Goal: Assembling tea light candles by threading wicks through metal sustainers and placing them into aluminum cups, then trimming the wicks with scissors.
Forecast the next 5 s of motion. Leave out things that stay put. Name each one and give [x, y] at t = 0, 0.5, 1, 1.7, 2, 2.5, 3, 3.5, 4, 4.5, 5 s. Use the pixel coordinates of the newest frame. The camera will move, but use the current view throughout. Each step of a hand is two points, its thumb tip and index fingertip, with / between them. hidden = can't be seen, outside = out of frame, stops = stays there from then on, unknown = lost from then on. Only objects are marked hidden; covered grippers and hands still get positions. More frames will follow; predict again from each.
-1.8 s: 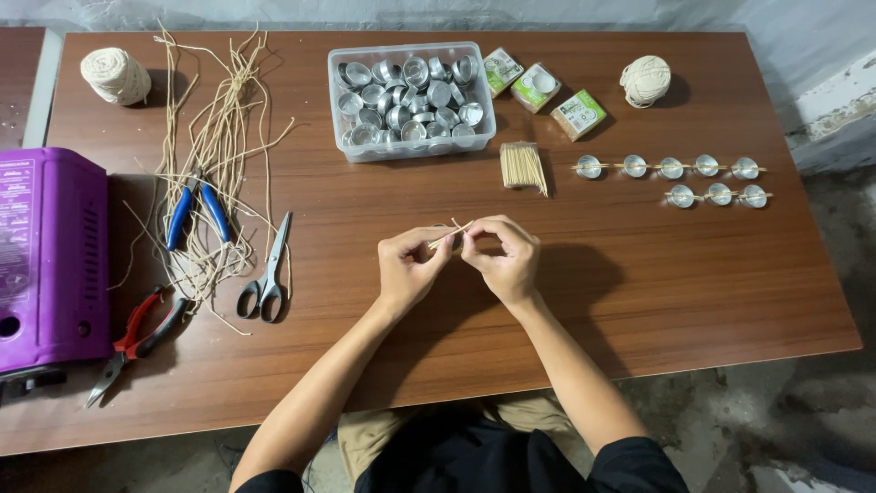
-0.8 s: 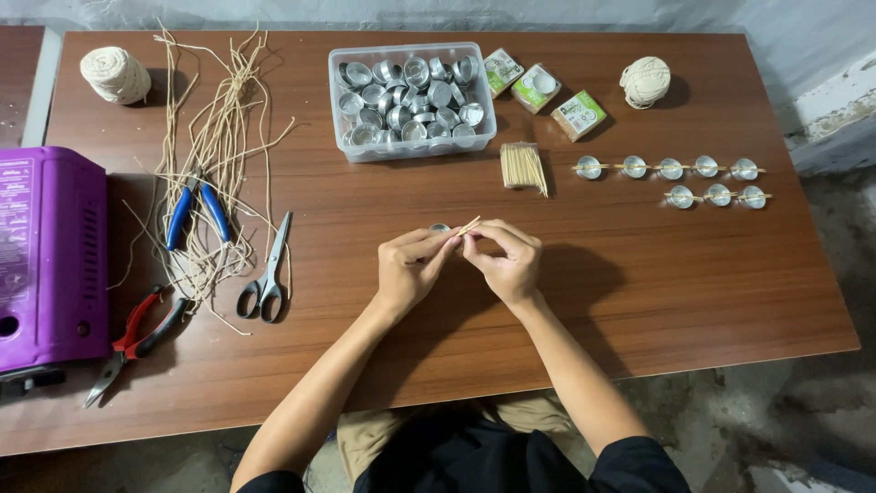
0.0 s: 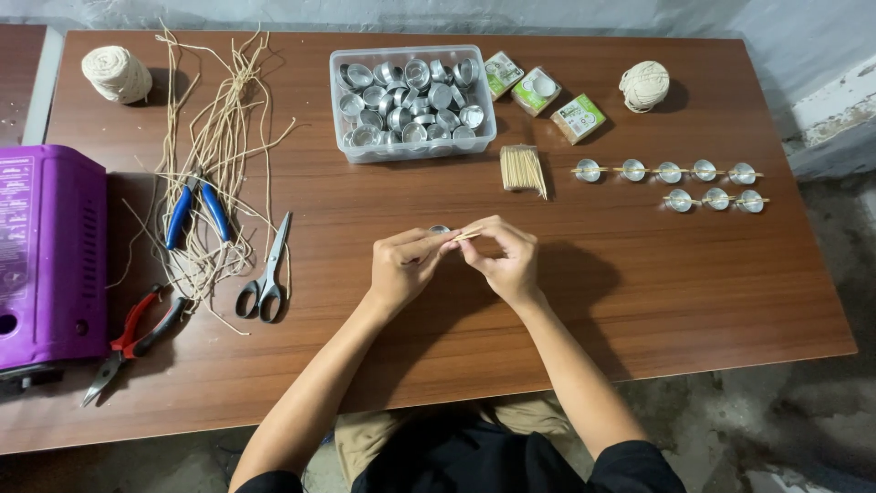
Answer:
left hand: [451, 243]/[458, 236] [445, 234]/[448, 222] [446, 233]/[445, 216] [442, 232]/[437, 233] [442, 234]/[434, 236] [440, 230]/[429, 236] [454, 238]/[445, 222] [447, 237]/[441, 235] stops

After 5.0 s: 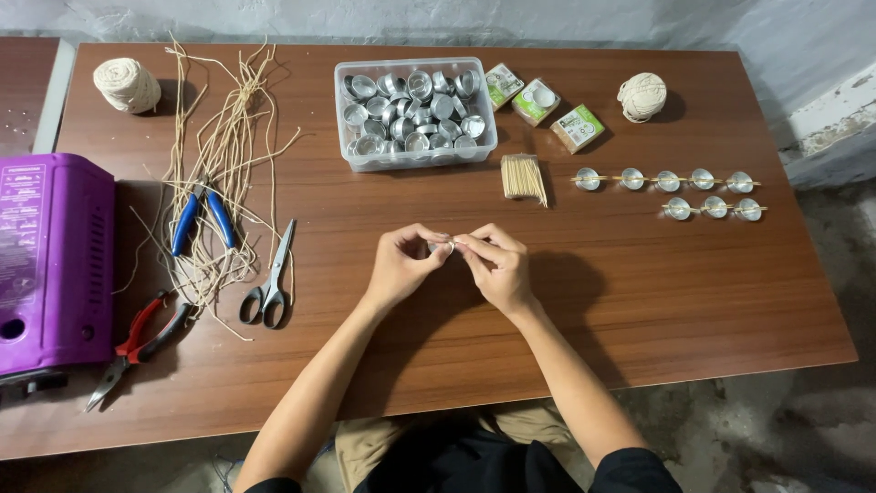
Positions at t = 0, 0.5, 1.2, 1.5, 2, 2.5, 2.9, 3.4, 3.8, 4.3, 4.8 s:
left hand: [452, 251]/[447, 242] [445, 233]/[438, 240] [435, 227]/[429, 244] [440, 237]/[429, 240] [426, 246]/[416, 247] [428, 249]/[420, 246] [422, 253]/[413, 248] [421, 253]/[412, 248] [420, 245]/[412, 241] stops

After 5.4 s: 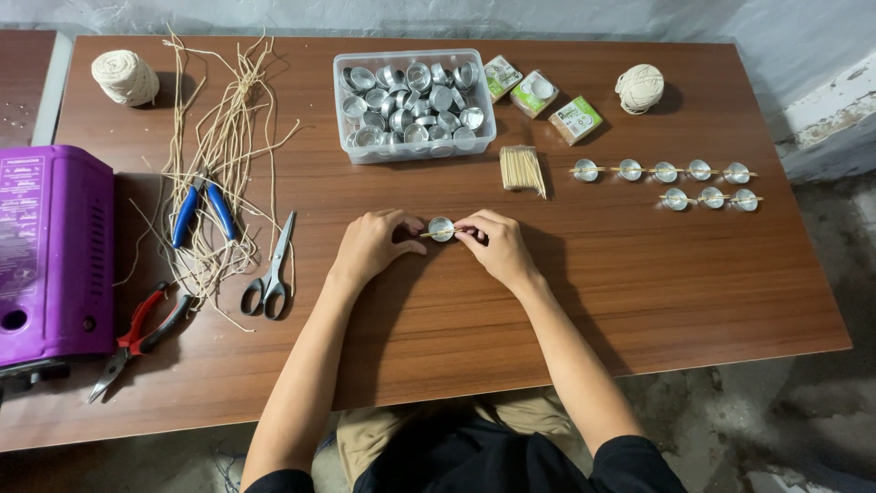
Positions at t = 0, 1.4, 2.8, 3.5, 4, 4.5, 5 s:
aluminum tea light cup: [441, 229] [504, 226] [639, 200] [639, 200] [639, 200] [641, 199] [646, 198]
pair of wooden toothpicks: [439, 233] [498, 228] [636, 204] [638, 203] [638, 203] [640, 202] [647, 201]
short wick piece: [441, 229] [501, 225] [637, 201] [639, 200] [639, 200] [641, 199] [646, 198]
right hand: [459, 235]/[456, 228] [499, 240]/[506, 216] [632, 215]/[648, 196] [638, 219]/[670, 200] [618, 212]/[651, 222] [629, 211]/[653, 217] [633, 208]/[654, 214]

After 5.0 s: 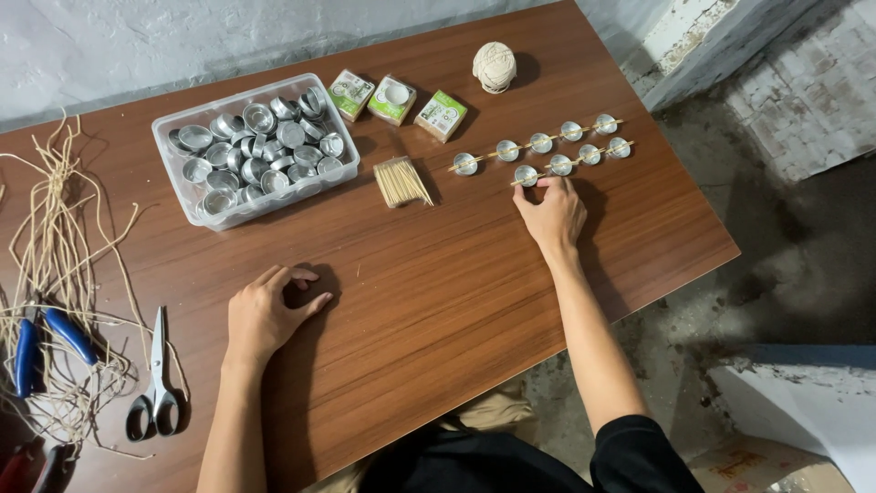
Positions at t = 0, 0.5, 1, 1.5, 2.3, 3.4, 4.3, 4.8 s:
aluminum tea light cup: hidden hidden hidden hidden [263, 142] [356, 259] [344, 275] [344, 275]
pair of wooden toothpicks: hidden hidden hidden hidden hidden hidden [422, 195] [439, 223]
left hand: [327, 298]/[312, 280] [327, 295]/[311, 280] [291, 272]/[289, 265] [287, 270]/[286, 264] [279, 269]/[278, 263] [320, 286]/[308, 263] [328, 303]/[309, 261] [327, 301]/[310, 259]
right hand: [516, 189]/[538, 189] [526, 194]/[543, 191] [364, 168]/[357, 152] [278, 173]/[276, 165] [254, 149]/[249, 145] [354, 289]/[336, 248] [429, 200]/[433, 196] [448, 241]/[459, 241]

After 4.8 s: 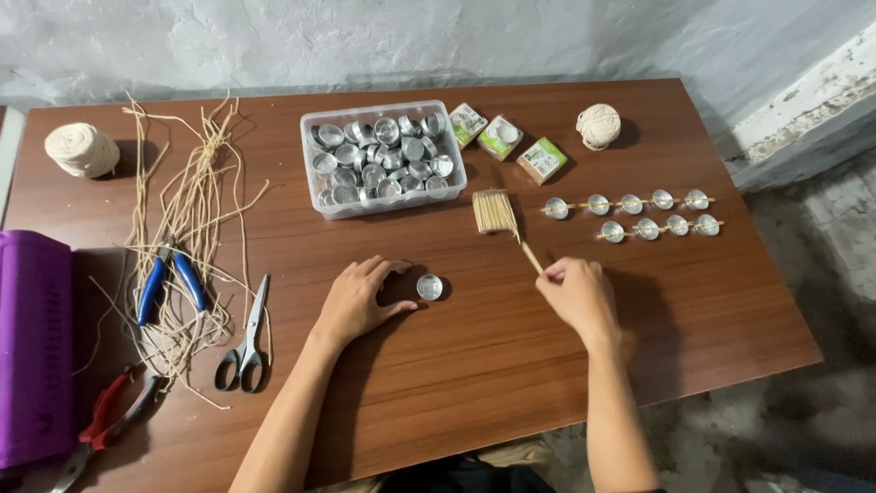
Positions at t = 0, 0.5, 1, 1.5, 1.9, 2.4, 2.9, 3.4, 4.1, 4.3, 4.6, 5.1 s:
pair of wooden toothpicks: [532, 259] [480, 291] [475, 281] [473, 281] [477, 284] stops
black-handled scissors: [248, 344] [248, 344] [248, 344] [248, 344] [248, 344] [248, 344] [248, 344] [278, 330] [343, 301] [346, 302] [318, 315] [315, 321]
long wick string: hidden hidden hidden [201, 394] [201, 394] [201, 394] [201, 394] [210, 382] [262, 308] [259, 306] [263, 302] [267, 301]
left hand: [414, 307]/[408, 264] [415, 305]/[408, 265] [415, 305]/[408, 266] [415, 306]/[408, 269] [415, 309]/[406, 269] [357, 313]/[353, 297] [193, 409]/[194, 403] [203, 382]/[202, 386] [256, 307]/[256, 305] [253, 291]/[256, 287] [267, 292]/[271, 289] [275, 293]/[274, 292]
right hand: [536, 278]/[544, 280] [493, 297]/[502, 286] [488, 291]/[483, 267] [484, 280]/[481, 279] [487, 284]/[486, 280] [487, 283]/[489, 273] [327, 379]/[311, 371] [273, 373]/[287, 364] [344, 331]/[346, 298] [343, 330]/[338, 314] [310, 349]/[307, 322] [308, 354]/[303, 331]

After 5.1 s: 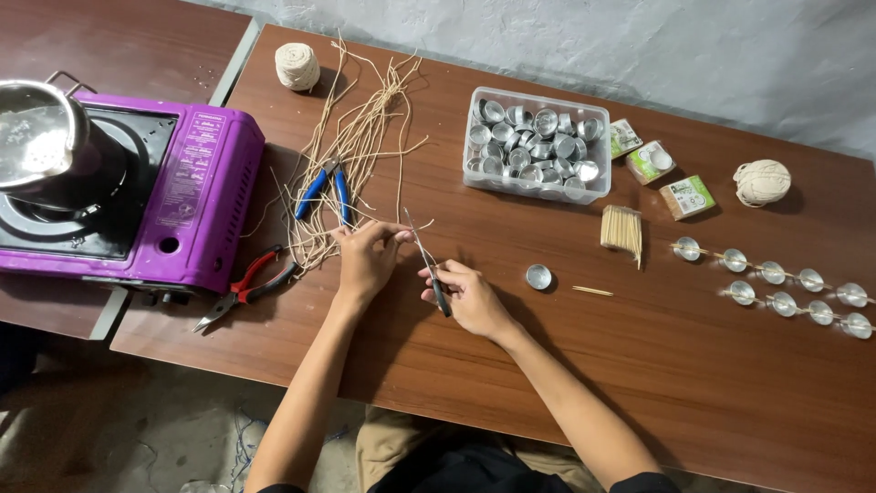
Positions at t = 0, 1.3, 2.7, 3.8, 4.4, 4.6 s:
black-handled scissors: [430, 270] [432, 270] [463, 243] [445, 257] [422, 252] [427, 257]
long wick string: [404, 236] [397, 236] [396, 247] [402, 292] stops
short wick piece: hidden hidden hidden [406, 244] [466, 257] [493, 252]
left hand: [412, 231]/[412, 230] [413, 235]/[415, 236] [372, 206]/[367, 197] [413, 247]/[413, 241] [463, 268]/[466, 255] [458, 308]/[466, 282]
right hand: [419, 295]/[418, 275] [422, 292]/[421, 275] [473, 271]/[473, 240] [461, 282]/[454, 267] [473, 261]/[470, 259] [498, 257]/[494, 256]

